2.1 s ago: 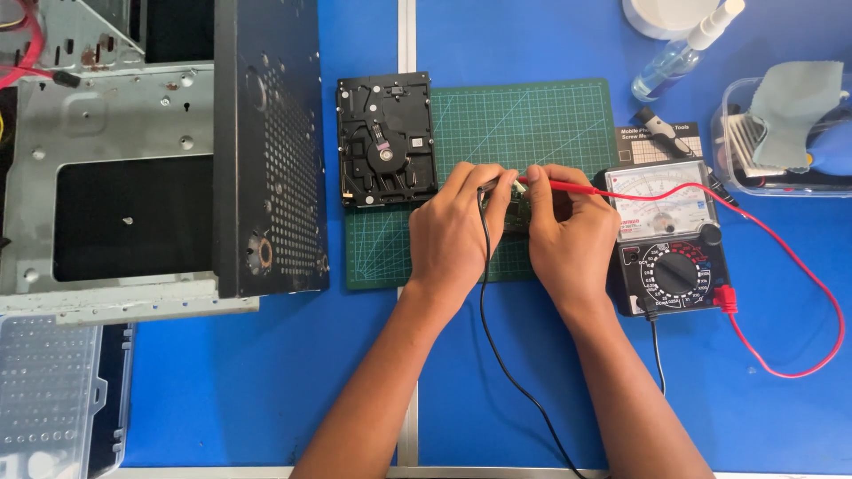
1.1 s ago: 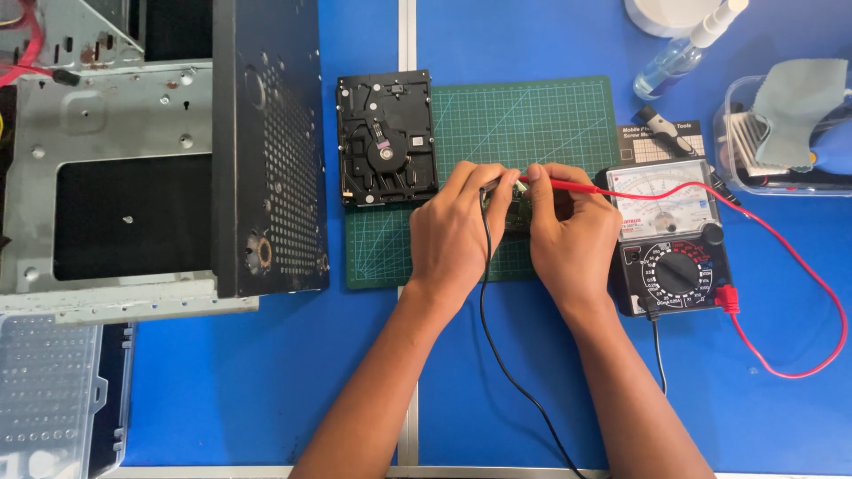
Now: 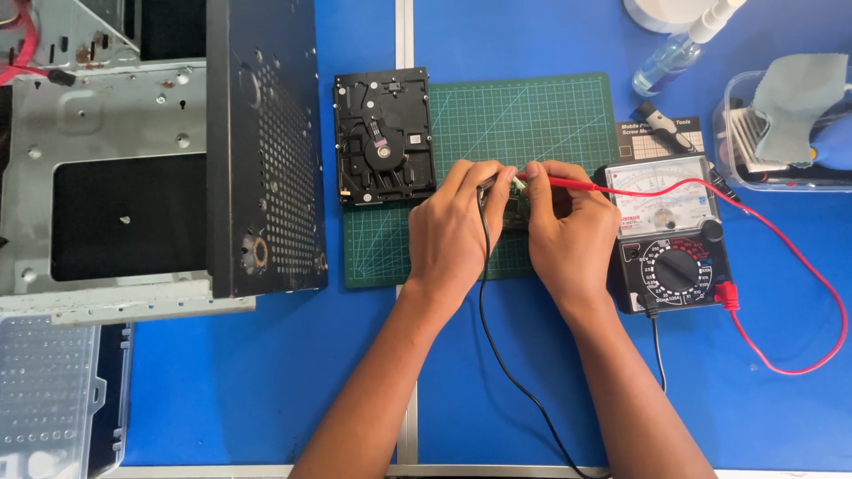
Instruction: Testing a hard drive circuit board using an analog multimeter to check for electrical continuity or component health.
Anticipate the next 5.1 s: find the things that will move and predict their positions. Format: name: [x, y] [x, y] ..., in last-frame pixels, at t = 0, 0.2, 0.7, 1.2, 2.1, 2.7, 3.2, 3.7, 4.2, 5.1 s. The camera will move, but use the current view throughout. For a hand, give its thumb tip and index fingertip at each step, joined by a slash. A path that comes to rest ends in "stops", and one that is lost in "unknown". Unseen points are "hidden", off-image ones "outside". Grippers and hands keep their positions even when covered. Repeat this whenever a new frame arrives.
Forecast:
left hand: [513, 172]/[501, 178] [512, 174]/[501, 180] [514, 173]/[500, 179] [513, 172]/[501, 178] [511, 172]/[500, 179] [498, 163]/[490, 169] stops

